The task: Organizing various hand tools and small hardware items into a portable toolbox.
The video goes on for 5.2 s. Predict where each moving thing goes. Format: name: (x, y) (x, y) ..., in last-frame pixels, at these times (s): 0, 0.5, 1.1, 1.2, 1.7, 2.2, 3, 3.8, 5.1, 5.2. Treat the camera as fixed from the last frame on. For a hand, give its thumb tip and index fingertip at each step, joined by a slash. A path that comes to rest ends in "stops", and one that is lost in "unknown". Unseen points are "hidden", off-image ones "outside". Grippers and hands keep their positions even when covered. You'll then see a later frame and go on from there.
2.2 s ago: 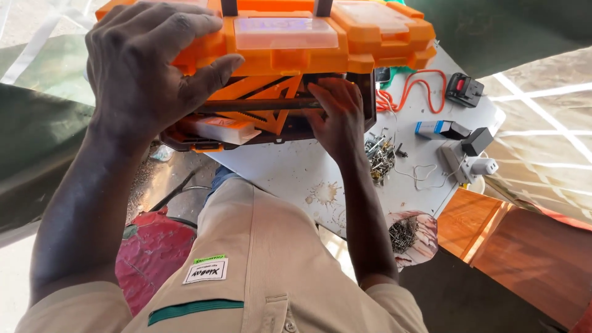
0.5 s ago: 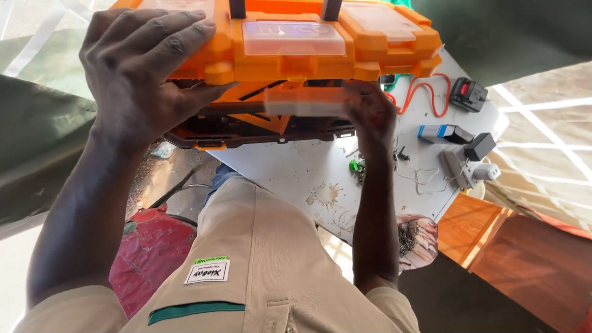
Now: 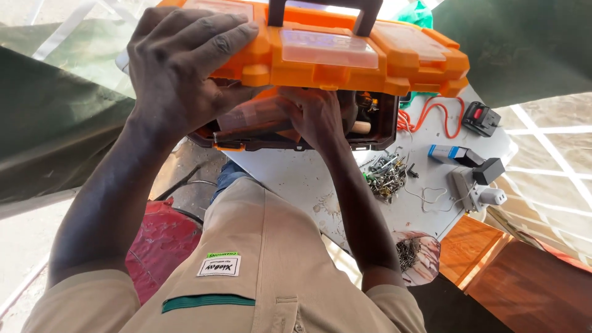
orange toolbox: (301, 74) (305, 82) (308, 79) (305, 73) (310, 64) (312, 67) (306, 81) (306, 73) (296, 71) (297, 68)
small translucent plastic case: (252, 113) (254, 112) (258, 112) (256, 107) (247, 126) stops
orange triangle square: (291, 127) (291, 127) (291, 127) (291, 127) (291, 127) (283, 90) (282, 101) (318, 91) (271, 91) (268, 89)
dark metal pipe: (259, 129) (259, 129) (259, 129) (259, 129) (267, 113) (274, 99) (277, 121) (287, 141) (277, 148) (277, 148)
left hand: (274, 70)/(255, 29) (278, 107)/(258, 61) (276, 68)/(257, 27) (275, 69)/(255, 23) (285, 67)/(255, 12) (268, 54)/(257, 16) (273, 71)/(254, 16) (283, 74)/(251, 6) (280, 41)/outside (278, 40)/outside
right hand: (281, 100)/(282, 92) (254, 130)/(261, 116) (314, 129)/(294, 118) (316, 126)/(293, 112) (332, 99)/(307, 74) (310, 116)/(291, 95) (305, 85)/(315, 54) (366, 85)/(399, 67) (332, 112)/(308, 88) (335, 112)/(315, 89)

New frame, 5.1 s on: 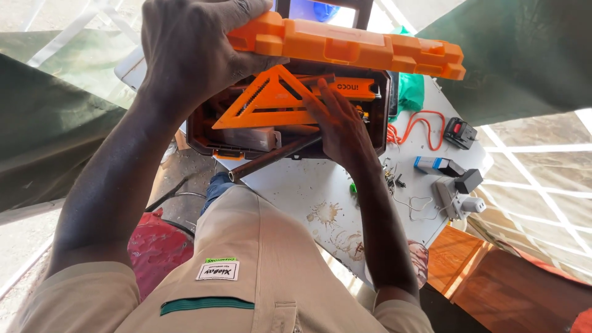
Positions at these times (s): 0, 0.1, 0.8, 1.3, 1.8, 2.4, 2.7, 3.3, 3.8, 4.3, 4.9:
orange toolbox: (301, 83) (302, 81) (294, 83) (293, 79) (294, 93) (299, 106) (302, 107) (292, 110) (282, 111) stops
dark metal pipe: (276, 156) (276, 156) (275, 129) hidden hidden hidden hidden hidden hidden hidden hidden
left hand: (287, 57)/(265, 0) (286, 56)/outside (281, 58)/(262, 1) (268, 70)/(265, 18) (274, 157)/(256, 93) (269, 161)/(262, 120) (264, 162)/(251, 120) (231, 162)/(222, 148) (231, 164)/(224, 146) (233, 161)/(225, 152) (223, 164)/(223, 172)
right hand: (328, 123)/(306, 100) (331, 123)/(313, 101) (326, 122)/(323, 123) (294, 113)/(281, 96) (409, 171)/(397, 177) (386, 129)/(389, 121) (384, 130)/(399, 117) (311, 121)/(324, 108) (253, 124)/(281, 114) (253, 152)/(283, 120) (252, 148)/(286, 118)

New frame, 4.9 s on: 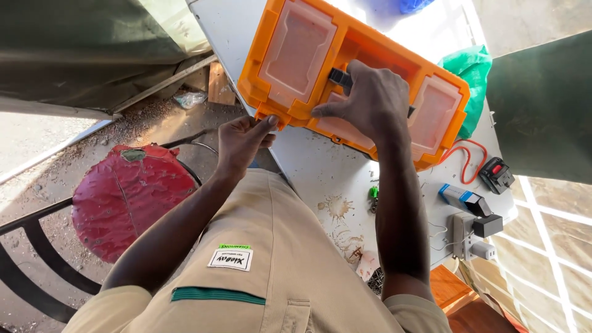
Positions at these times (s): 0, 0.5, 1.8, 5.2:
left hand: (275, 119)/(269, 127) (276, 122)/(265, 104) (291, 110)/(298, 63) unknown
right hand: (309, 113)/(353, 94) (308, 114)/(354, 95) (382, 62)/(411, 48) (401, 126)/(388, 129)

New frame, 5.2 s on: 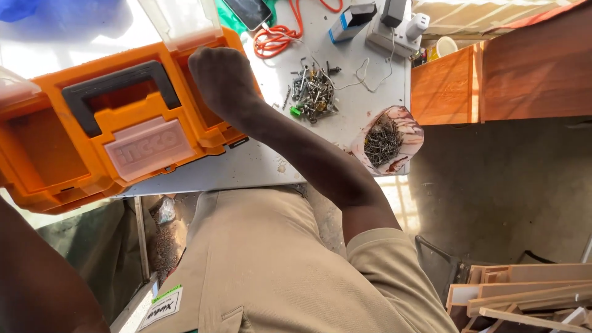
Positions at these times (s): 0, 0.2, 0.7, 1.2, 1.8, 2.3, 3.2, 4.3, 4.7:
right hand: (217, 64)/(212, 80) (213, 77)/(217, 87) (320, 178)/(323, 184) (299, 96)/(321, 79) (308, 114)/(306, 111) (321, 125)/(324, 115) (319, 128)/(318, 126) (315, 137)/(325, 136) (324, 132)/(326, 128)

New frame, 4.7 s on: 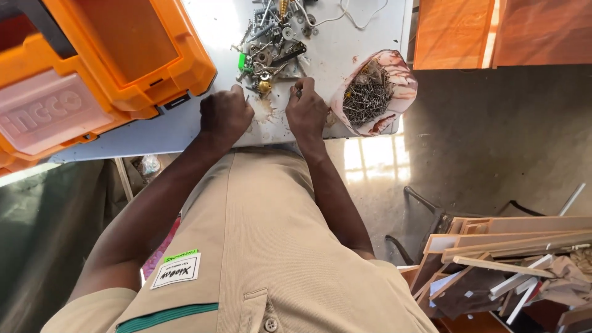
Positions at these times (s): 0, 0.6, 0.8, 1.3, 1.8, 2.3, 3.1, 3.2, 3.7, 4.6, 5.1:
metal angle bracket: hidden hidden (291, 67) (285, 57) (292, 69) (241, 87) (234, 96) (232, 97) (236, 96) (236, 103) (235, 106)
metal angle bracket: hidden hidden hidden hidden hidden hidden (285, 50) (281, 48) (267, 68) (237, 101) (236, 104)
left hand: (240, 103)/(236, 104) (235, 109)/(229, 105) (227, 104)/(222, 104) (237, 86)/(235, 87) (242, 93)/(222, 62) (237, 82)/(249, 77) (230, 90)/(236, 85) (225, 82)/(236, 80) (226, 79)/(240, 80) (235, 88)/(243, 87) (228, 85)/(242, 88)
right hand: (294, 90)/(297, 86) (273, 70)/(284, 61) (288, 61)/(287, 60) (298, 61)/(290, 67) (302, 67)/(295, 74) (244, 89)/(250, 72) (282, 56)/(282, 45) (274, 52)/(280, 50) (272, 65)/(274, 64) (268, 67)/(271, 65) (231, 94)/(234, 87)

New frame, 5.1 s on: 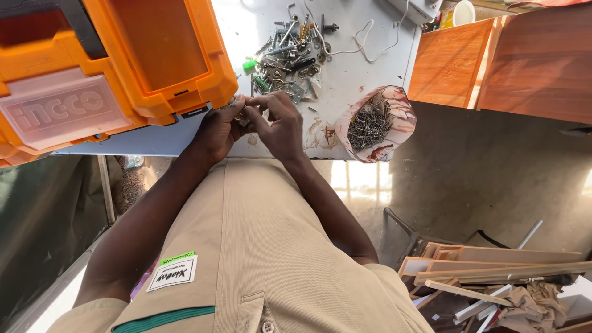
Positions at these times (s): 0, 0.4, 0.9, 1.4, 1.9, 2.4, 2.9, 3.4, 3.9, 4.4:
metal angle bracket: (242, 117) (248, 130) (155, 40) (158, 45) (160, 50) stops
metal angle bracket: (243, 115) (250, 126) (154, 36) (156, 41) (158, 46) stops
round metal washer: hidden hidden hidden hidden (290, 77) (257, 106) (243, 102) stops
small metal plate with hole: hidden hidden hidden hidden hidden hidden (320, 83) (317, 66) (260, 57) (189, 45)
left hand: (241, 97)/(253, 100) (252, 130)/(258, 119) (160, 40)/(151, 4) (207, 51)/(209, 63) (257, 119)/(260, 114) (256, 104)/(254, 103) (243, 102)/(239, 99) (233, 111)/(230, 109) (233, 112)/(229, 111) (239, 107)/(236, 110)
right hand: (246, 107)/(249, 101) (290, 90)/(292, 89) (295, 95)/(294, 95) (277, 82)/(284, 70) (290, 77)/(298, 71) (302, 99)/(298, 94) (315, 84)/(319, 74) (312, 69)/(304, 78) (159, 48)/(169, 39) (302, 94)/(310, 92)

